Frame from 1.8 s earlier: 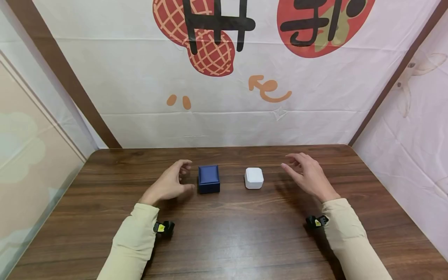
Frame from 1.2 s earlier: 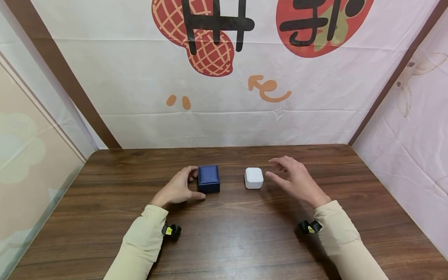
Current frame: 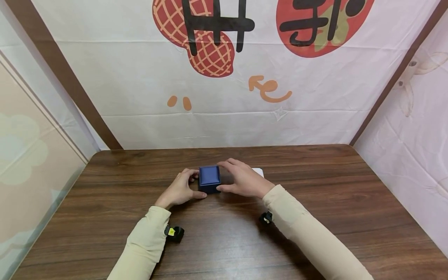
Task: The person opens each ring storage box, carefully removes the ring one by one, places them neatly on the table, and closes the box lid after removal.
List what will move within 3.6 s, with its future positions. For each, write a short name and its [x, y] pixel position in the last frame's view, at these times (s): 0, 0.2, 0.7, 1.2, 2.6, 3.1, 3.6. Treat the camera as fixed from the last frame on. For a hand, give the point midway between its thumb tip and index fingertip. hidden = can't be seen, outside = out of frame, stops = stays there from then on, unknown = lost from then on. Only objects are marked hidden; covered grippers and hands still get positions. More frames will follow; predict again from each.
right hand: [208, 176] [206, 178] [205, 176] [205, 172] [205, 157] [208, 156] [211, 170]

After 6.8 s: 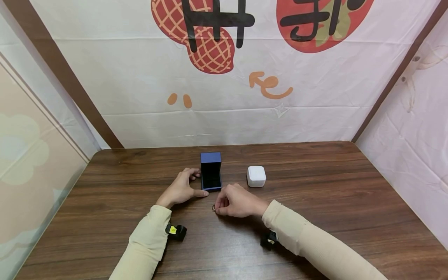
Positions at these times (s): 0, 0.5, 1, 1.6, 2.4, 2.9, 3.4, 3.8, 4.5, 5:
left hand: [196, 181] [196, 181] [196, 181] [196, 181] [196, 181] [196, 181] [196, 181] [196, 181] [197, 180] [202, 169]
right hand: [208, 211] [208, 209] [210, 173] [207, 160] [207, 162] [207, 169] [207, 175] [207, 176] [230, 168] [252, 173]

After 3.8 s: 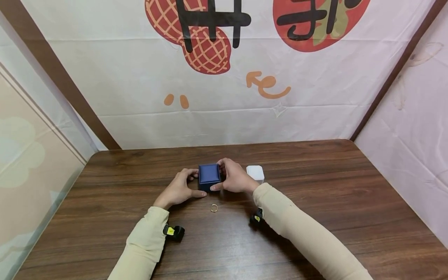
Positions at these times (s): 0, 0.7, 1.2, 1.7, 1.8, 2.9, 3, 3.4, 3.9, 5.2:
left hand: [194, 182] [194, 181] [200, 171] [229, 167] [232, 168] [244, 173] [244, 172] [244, 169] [242, 165] [240, 163]
right hand: [205, 177] [228, 169] [250, 174] [251, 175] [251, 175] [248, 177] stops

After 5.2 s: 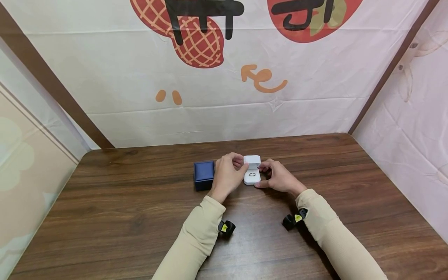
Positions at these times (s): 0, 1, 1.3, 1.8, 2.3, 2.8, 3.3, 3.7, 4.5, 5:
thin gold ring: [252, 174] [253, 174] [253, 175] [253, 175] [253, 175] [255, 191] [257, 200] stops
left hand: [237, 161] [242, 174] [242, 174] [243, 175] [243, 174] [245, 192] [249, 198] [248, 198] [240, 168] [236, 159]

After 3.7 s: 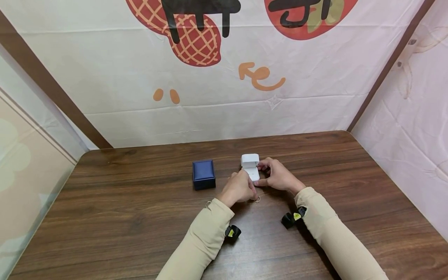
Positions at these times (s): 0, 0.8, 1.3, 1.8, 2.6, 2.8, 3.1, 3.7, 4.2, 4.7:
left hand: [247, 197] [238, 167] [235, 158] [238, 160] [239, 165] [240, 166] [241, 170] [240, 174] [239, 175] unknown

